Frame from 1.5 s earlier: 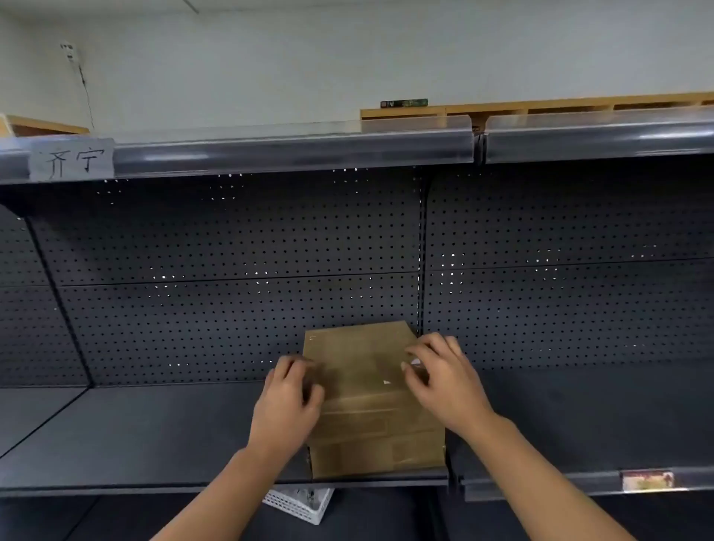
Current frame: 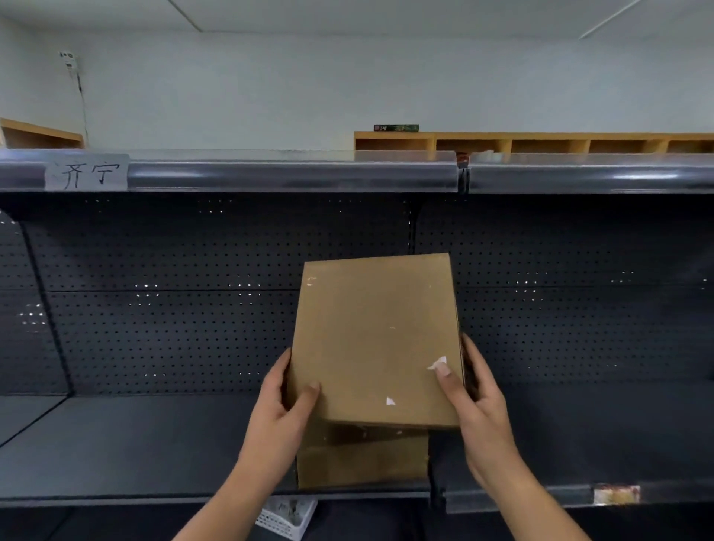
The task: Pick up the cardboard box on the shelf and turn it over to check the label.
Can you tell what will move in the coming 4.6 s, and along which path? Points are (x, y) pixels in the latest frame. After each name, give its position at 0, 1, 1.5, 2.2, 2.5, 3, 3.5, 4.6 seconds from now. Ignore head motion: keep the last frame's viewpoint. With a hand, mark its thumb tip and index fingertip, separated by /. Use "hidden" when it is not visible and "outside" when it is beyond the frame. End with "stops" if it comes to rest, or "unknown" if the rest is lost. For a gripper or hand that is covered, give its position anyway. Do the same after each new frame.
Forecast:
brown cardboard box labeled 济宁: (376, 340) (372, 327) (357, 325) (375, 334) (377, 334) (362, 330) (359, 323) (373, 330)
left hand: (315, 382)/(290, 345) (419, 414)/(370, 344) (386, 392)/(320, 338) (316, 379)/(287, 343) (309, 364)/(305, 346) (290, 358)/(298, 354) (310, 386)/(303, 371) (287, 353)/(290, 331)
right hand: (440, 366)/(455, 331) (416, 386)/(445, 337) (410, 405)/(404, 359) (449, 359)/(430, 357) (448, 354)/(445, 337) (460, 384)/(467, 370) (361, 395)/(415, 362) (463, 343)/(452, 318)

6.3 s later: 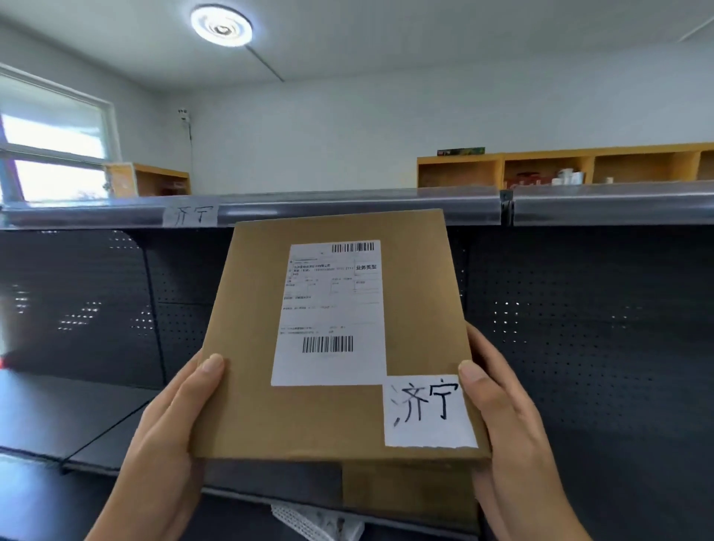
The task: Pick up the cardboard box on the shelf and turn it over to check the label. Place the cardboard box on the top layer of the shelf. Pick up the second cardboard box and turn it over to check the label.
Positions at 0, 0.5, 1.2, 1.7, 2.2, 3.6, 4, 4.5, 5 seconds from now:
brown cardboard box labeled 济宁: (340, 335) (206, 320) (117, 209) (182, 126) (218, 167) (220, 174) stops
right hand: (454, 372)/(459, 322) (296, 370)/(315, 301) (147, 200)/(176, 163) (201, 76)/(207, 107) (246, 131)/(255, 152) (247, 196)/(245, 183) (317, 289)/(317, 277) (435, 389)/(428, 372) (460, 438)/(462, 416)

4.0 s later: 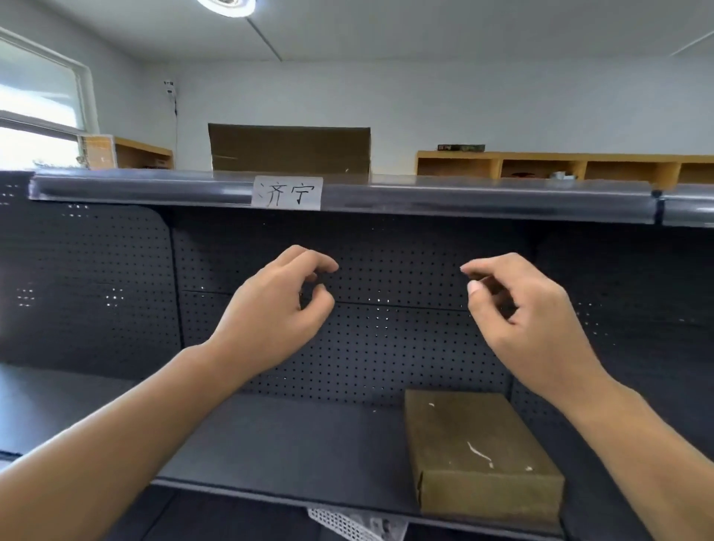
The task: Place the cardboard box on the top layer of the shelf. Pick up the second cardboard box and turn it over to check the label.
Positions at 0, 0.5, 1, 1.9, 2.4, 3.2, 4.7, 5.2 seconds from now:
brown cardboard box labeled 汶上: (480, 455) (480, 455) (480, 455) (495, 406) (530, 378) (540, 401) (598, 399) (580, 375)
left hand: (323, 284)/(337, 269) (417, 378)/(421, 356) (443, 447)/(432, 431) (457, 427)/(435, 405) (474, 420)/(425, 373) (477, 444)/(435, 390) (681, 492)/(556, 412) (567, 426)/(500, 385)
right hand: (474, 286)/(464, 273) (559, 395)/(547, 377) (544, 441)/(540, 418) (555, 425)/(554, 406) (627, 440)/(618, 395) (652, 482)/(644, 420) (632, 537)/(616, 441) (701, 456)/(673, 404)

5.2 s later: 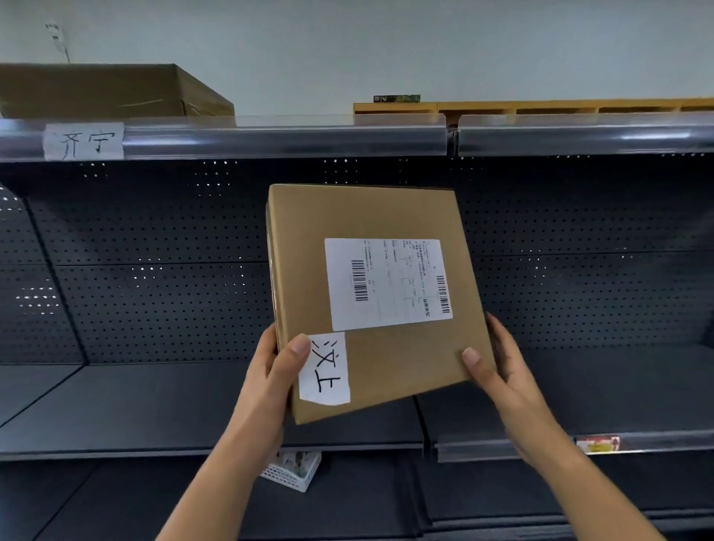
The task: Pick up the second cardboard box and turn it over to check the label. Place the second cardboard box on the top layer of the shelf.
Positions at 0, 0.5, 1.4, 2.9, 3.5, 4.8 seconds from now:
brown cardboard box labeled 汶上: (376, 299) (394, 317) (399, 312) (376, 328) (572, 323) outside
left hand: (316, 340)/(311, 317) (306, 335)/(300, 309) (336, 322)/(308, 297) (297, 341)/(298, 323) (476, 314)/(444, 283) outside/(712, 3)
right hand: (462, 354)/(470, 317) (487, 366)/(473, 339) (486, 228)/(472, 219) (464, 362)/(466, 325) outside outside

